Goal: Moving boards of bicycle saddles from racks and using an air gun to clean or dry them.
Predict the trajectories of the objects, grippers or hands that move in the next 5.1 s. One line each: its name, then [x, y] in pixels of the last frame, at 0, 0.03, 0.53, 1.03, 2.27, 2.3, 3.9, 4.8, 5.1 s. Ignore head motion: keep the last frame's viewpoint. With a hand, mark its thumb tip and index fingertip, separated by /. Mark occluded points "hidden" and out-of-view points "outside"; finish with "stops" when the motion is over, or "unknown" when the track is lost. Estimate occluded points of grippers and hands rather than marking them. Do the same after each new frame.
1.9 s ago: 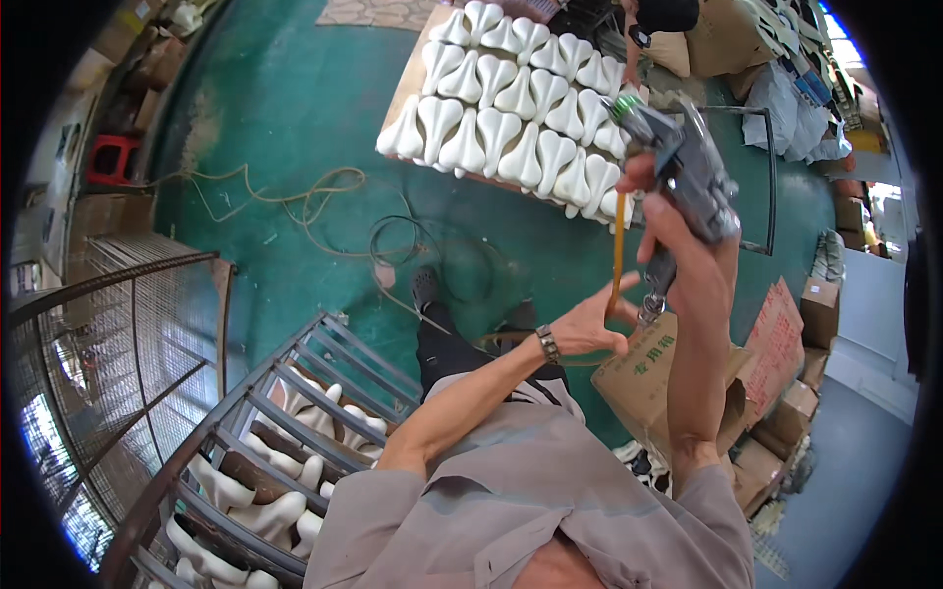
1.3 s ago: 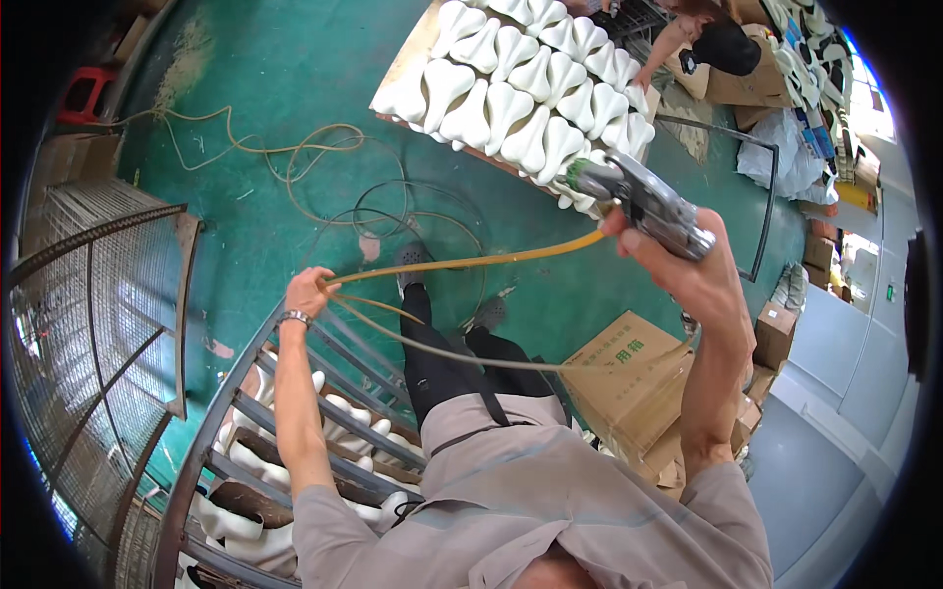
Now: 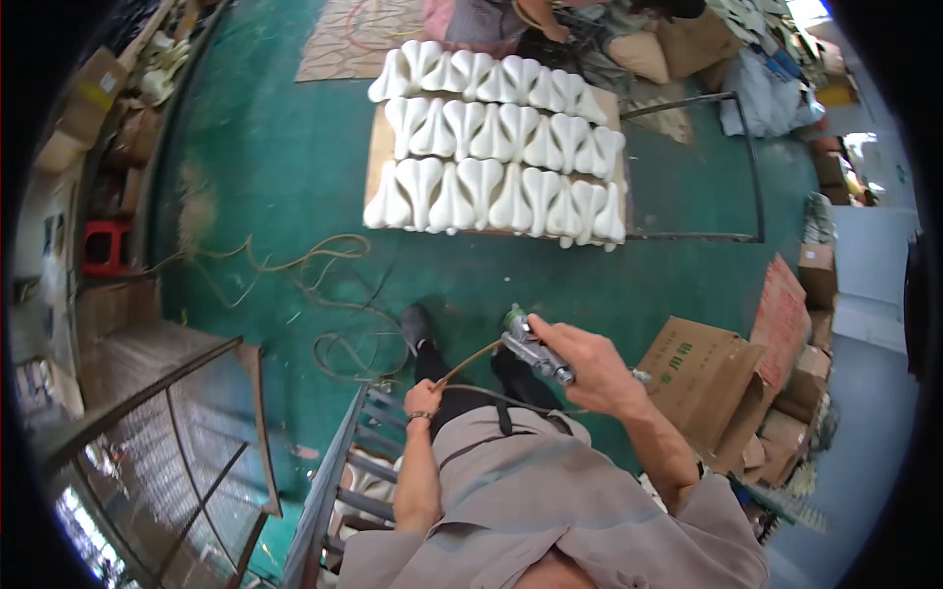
metal spray gun with green nozzle: [533, 348] [524, 346] [457, 338] [435, 265] [468, 273] [473, 268] [609, 264] [617, 279] [627, 301]
yellow and grey spray gun hoses: [448, 378] [443, 377] [420, 375] [413, 388] [407, 395] [407, 394] [524, 379] [527, 390] [549, 386]
left hand: [446, 380]/[435, 389] [439, 380]/[428, 390] [409, 379]/[401, 387] [410, 387]/[399, 397] [398, 393]/[385, 406] [398, 393]/[386, 405] [521, 376]/[506, 389] [522, 389]/[507, 400] [545, 387]/[529, 396]
right hand: [567, 370]/[534, 318] [559, 372]/[528, 317] [470, 363]/[447, 304] [441, 287]/[424, 239] [477, 296]/[453, 246] [483, 292]/[459, 240] [630, 281]/[602, 245] [631, 294]/[612, 255] [649, 310]/[627, 275]

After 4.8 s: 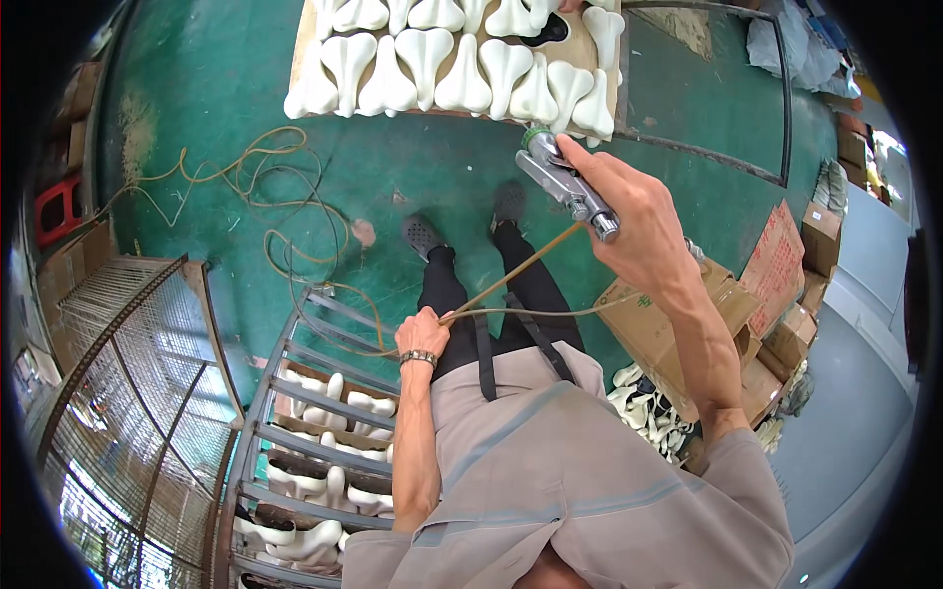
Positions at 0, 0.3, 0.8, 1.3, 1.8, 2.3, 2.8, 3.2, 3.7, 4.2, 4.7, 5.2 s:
metal spray gun with green nozzle: [567, 184] [587, 221] [625, 281] [669, 266] [670, 312] [614, 304] [609, 255] [561, 263] [443, 433] [509, 324] [544, 244] [533, 254]
yellow and grey spray gun hoses: [457, 314] [488, 308] [512, 312] [529, 311] [536, 306] [517, 329] [643, 228] [624, 228] [545, 261] [584, 239] [584, 157] [591, 180]
left hand: [450, 312]/[433, 324] [482, 309]/[462, 319] [515, 310]/[496, 322] [530, 309]/[510, 320] [536, 304]/[516, 314] [517, 335]/[500, 343] [672, 285]/[649, 233] [599, 278]/[607, 256] [491, 387]/[501, 373] [567, 314]/[566, 306] [600, 255]/[599, 254] [596, 264]/[592, 262]
right hand: [593, 212]/[560, 142] [624, 241]/[591, 180] [645, 285]/[631, 243] [682, 280]/[677, 241] [687, 327]/[683, 287] [641, 305]/[615, 270] [624, 268]/[618, 221] [590, 302]/[590, 247] [641, 268]/[647, 254] [628, 227]/[628, 217] [632, 194]/[629, 183] [618, 214]/[613, 204]

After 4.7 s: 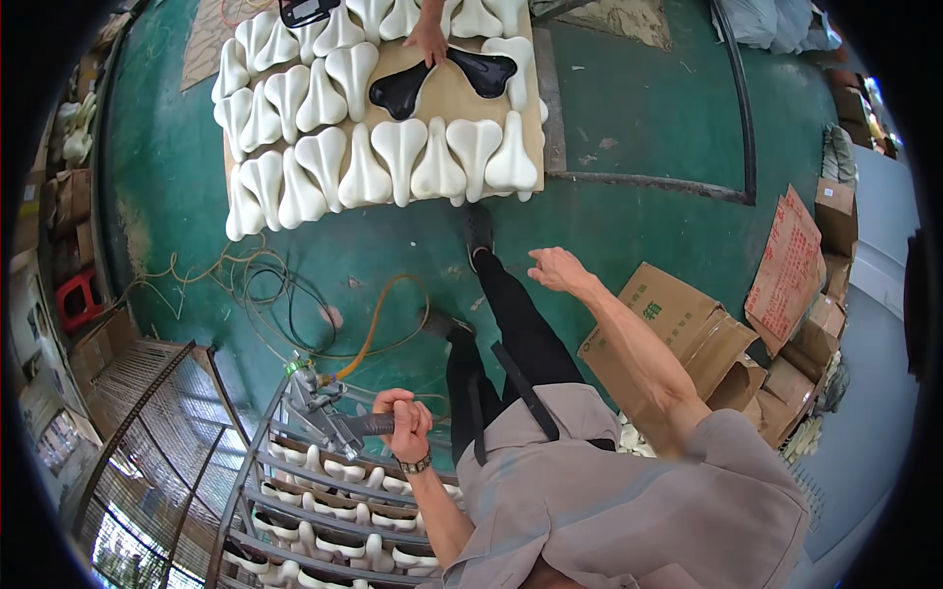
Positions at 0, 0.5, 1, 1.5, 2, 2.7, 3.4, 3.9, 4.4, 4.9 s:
metal spray gun with green nozzle: [327, 406] [328, 412] [330, 424] [332, 442] [331, 445] [349, 422] [411, 527] outside outside outside
yellow and grey spray gun hoses: [383, 297] [399, 317] [397, 325] [397, 365] [390, 368] [376, 386] [343, 517] [404, 484] [399, 440] [396, 417]
left hand: [397, 403]/[406, 396] [398, 408]/[406, 402] [402, 418]/[411, 411] [404, 435]/[412, 428] [402, 440]/[410, 433] [415, 423]/[422, 422] [461, 516]/[447, 498] [470, 512]/[397, 473] [445, 454]/[436, 432] [401, 430]/[389, 428]
right hand: [532, 272]/[533, 256] [519, 297]/[519, 282] [517, 302]/[517, 288] [526, 306]/[525, 292] [528, 323]/[527, 310] [482, 357]/[477, 316] [401, 565]/[383, 560] outside outside outside

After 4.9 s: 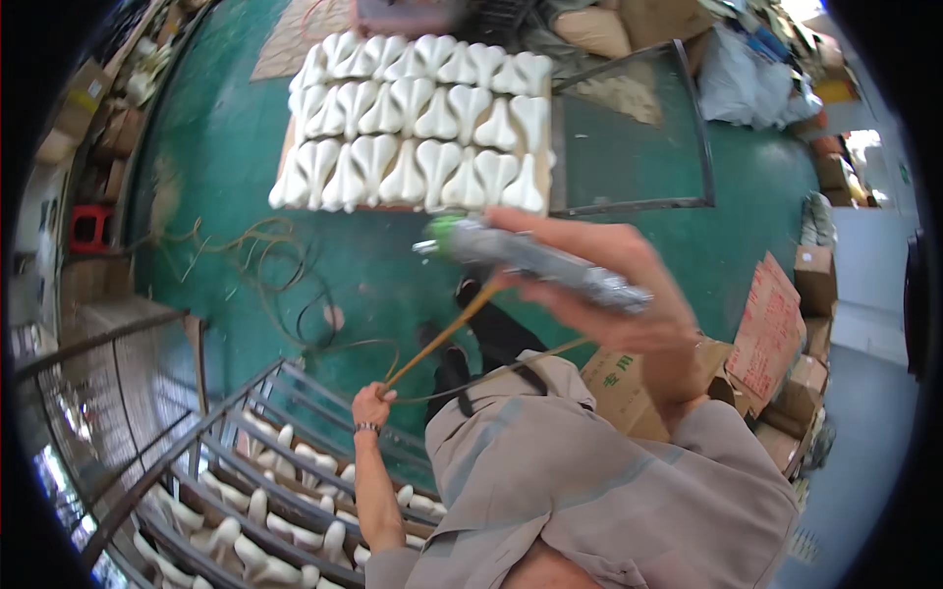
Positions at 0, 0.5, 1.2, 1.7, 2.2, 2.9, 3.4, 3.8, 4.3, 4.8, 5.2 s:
metal spray gun with green nozzle: [533, 262] [501, 256] [462, 209] [464, 233] [489, 241] [482, 237] [503, 239] [521, 244] [531, 221] [566, 222] [580, 231]
yellow and grey spray gun hoses: [396, 378] [413, 354] [407, 361] [411, 365] [426, 367] [440, 368] [451, 366] [457, 371] [475, 370] [485, 365] [491, 363]
left hand: [398, 393]/[386, 390] [408, 352]/[400, 366] [400, 361]/[393, 370] [409, 364]/[400, 376] [426, 365]/[414, 378] [442, 364]/[430, 380] [452, 364]/[440, 379] [458, 368]/[446, 383] [478, 369]/[465, 382] [488, 364]/[474, 378] [493, 361]/[479, 374]
right hand: [538, 292]/[493, 216] [535, 275]/[498, 224] [469, 229]/[450, 180] [488, 245]/[453, 201] [509, 258]/[476, 207] [504, 251]/[475, 201] [523, 250]/[499, 210] [550, 250]/[517, 213] [554, 239]/[526, 199] [590, 238]/[562, 201] [601, 239]/[578, 202]

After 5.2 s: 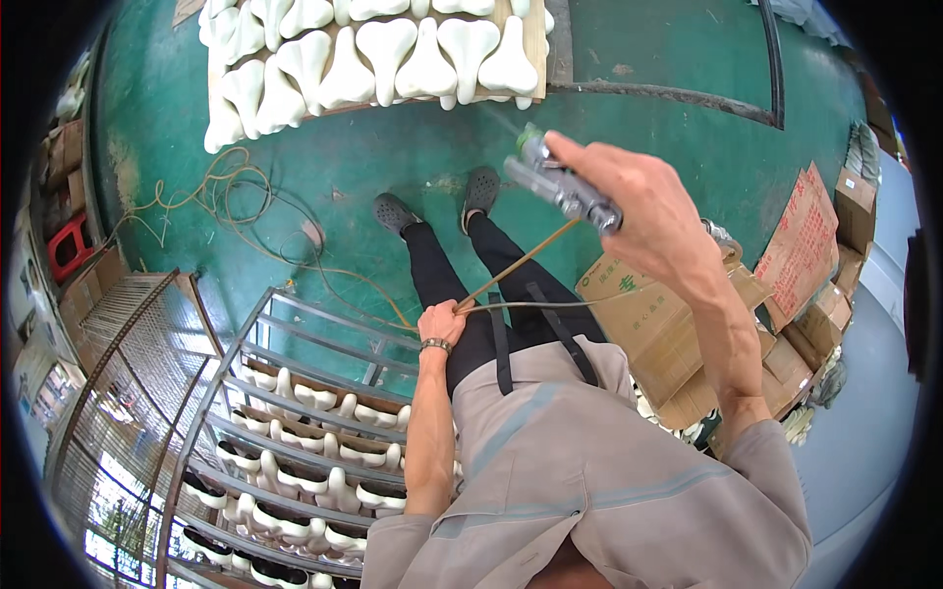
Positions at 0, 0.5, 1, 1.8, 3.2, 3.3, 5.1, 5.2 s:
metal spray gun with green nozzle: [563, 184] [603, 232] [631, 190] [653, 222] [698, 383] [701, 384] hidden hidden
yellow and grey spray gun hoses: [467, 302] [473, 302] [475, 301] [478, 318] [486, 336] [486, 332] [642, 338] [636, 334]
left hand: [469, 301]/[454, 315] [474, 300]/[458, 312] [478, 299]/[461, 311] [479, 316]/[463, 327] [489, 349]/[480, 348] [490, 347]/[480, 347] [675, 372]/[705, 344] [670, 372]/[701, 347]
right hand: [606, 198]/[560, 129] [633, 247]/[598, 183] [655, 220]/[630, 153] [662, 248]/[653, 189] [699, 390]/[715, 367] [701, 393]/[718, 370] [687, 368]/[695, 363] [698, 354]/[704, 352]

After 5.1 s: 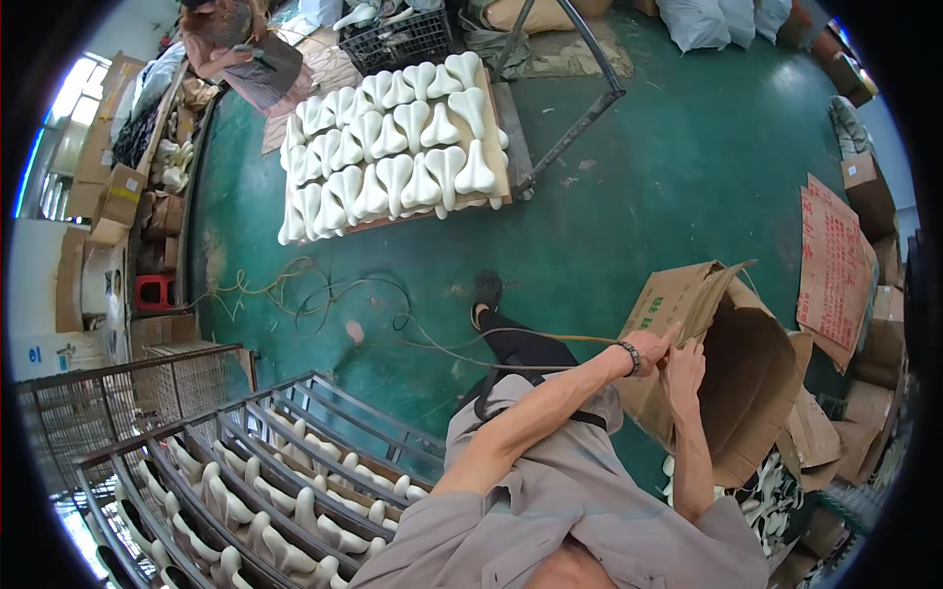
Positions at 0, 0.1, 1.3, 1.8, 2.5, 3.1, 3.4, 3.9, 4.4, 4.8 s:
yellow and grey spray gun hoses: [604, 343] [595, 339] [454, 256] stops
left hand: [648, 363]/[671, 319] [639, 362]/[666, 322] [458, 318]/[451, 315] [479, 423]/[477, 425] [441, 336]/[435, 335] [527, 374]/[526, 374] [466, 330]/[463, 332] [507, 359]/[507, 360] [505, 318]/[503, 320] [496, 229]/[494, 232]
right hand: [665, 357]/[673, 350] [682, 346]/[690, 343] [606, 264]/[606, 258] [646, 262]/[649, 267] [577, 216]/[573, 204] [611, 219]/[611, 223] [539, 148]/[534, 151] [605, 222]/[608, 222] [534, 163]/[530, 168] [536, 174]/[536, 182]

